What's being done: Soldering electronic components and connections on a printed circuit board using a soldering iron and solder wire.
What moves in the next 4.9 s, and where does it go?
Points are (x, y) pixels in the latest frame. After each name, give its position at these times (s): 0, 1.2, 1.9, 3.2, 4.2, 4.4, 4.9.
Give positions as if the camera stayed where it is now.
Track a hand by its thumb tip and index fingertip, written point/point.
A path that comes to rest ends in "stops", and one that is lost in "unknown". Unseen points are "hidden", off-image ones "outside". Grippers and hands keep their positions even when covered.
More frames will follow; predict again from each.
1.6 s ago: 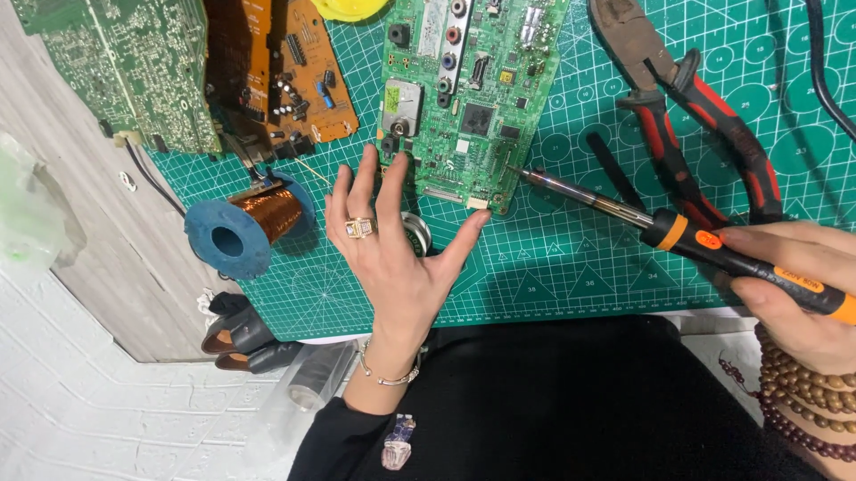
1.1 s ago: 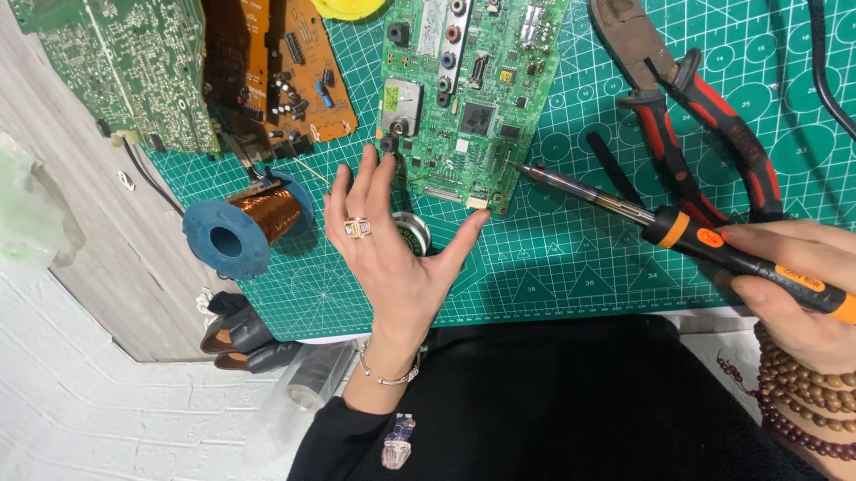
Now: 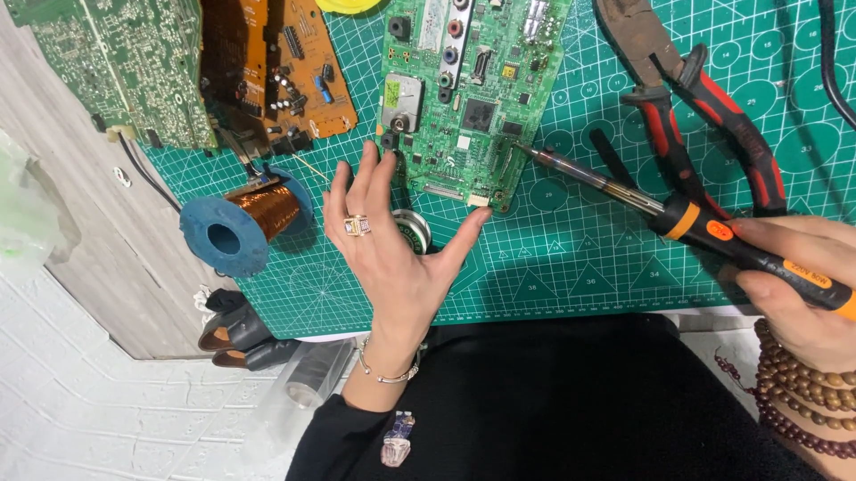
black and orange soldering iron: (683, 220) (672, 237) (682, 229) (685, 230) (678, 242) (679, 242) (689, 232)
right hand: (748, 275)/(741, 225) (742, 290)/(728, 237) (751, 283)/(743, 230) (753, 279)/(747, 232) (752, 290)/(739, 244) (751, 289)/(739, 244) (763, 284)/(754, 239)

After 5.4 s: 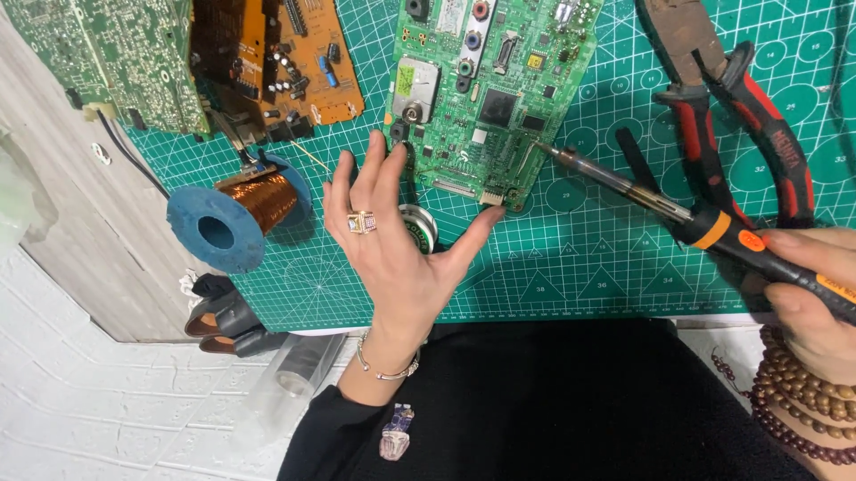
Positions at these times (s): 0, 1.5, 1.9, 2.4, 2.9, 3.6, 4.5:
black and orange soldering iron: (712, 230) (706, 245) (717, 239) (722, 237) (713, 245) (722, 246) (763, 246)
left hand: (499, 207)/(403, 152) (501, 209)/(402, 154) (502, 211)/(403, 155) (504, 212)/(404, 158) (503, 213)/(406, 156) (498, 219)/(411, 158) (506, 246)/(401, 171)
right hand: (782, 288)/(778, 238) (781, 297)/(769, 250) (792, 294)/(784, 247) (794, 290)/(788, 246) (785, 292)/(774, 251) (793, 285)/(793, 247) (829, 308)/(817, 243)

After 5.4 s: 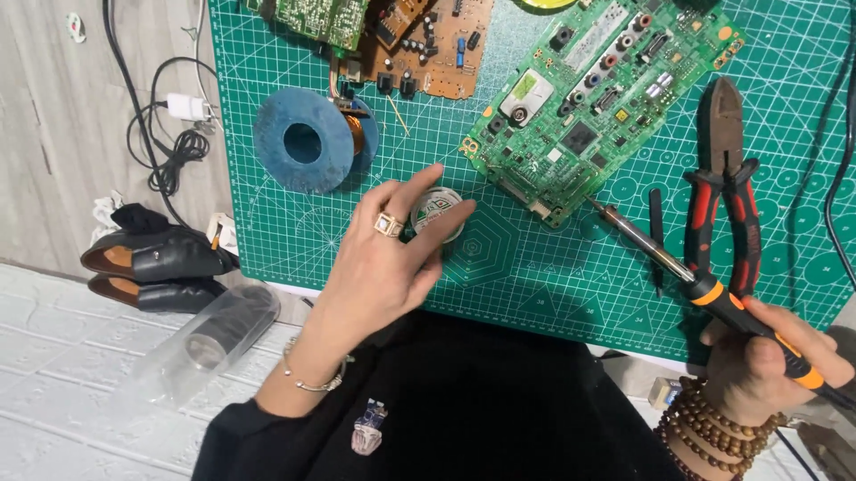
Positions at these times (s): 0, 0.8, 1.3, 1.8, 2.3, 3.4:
small white solder wire spool with green label: (436, 214) (430, 202) (455, 204) (462, 188) (444, 184) (437, 199)
left hand: (432, 240)/(467, 202) (427, 219)/(442, 204) (460, 231)/(473, 228) (465, 214)/(507, 199) (480, 203)/(494, 178) (447, 207)/(461, 216)

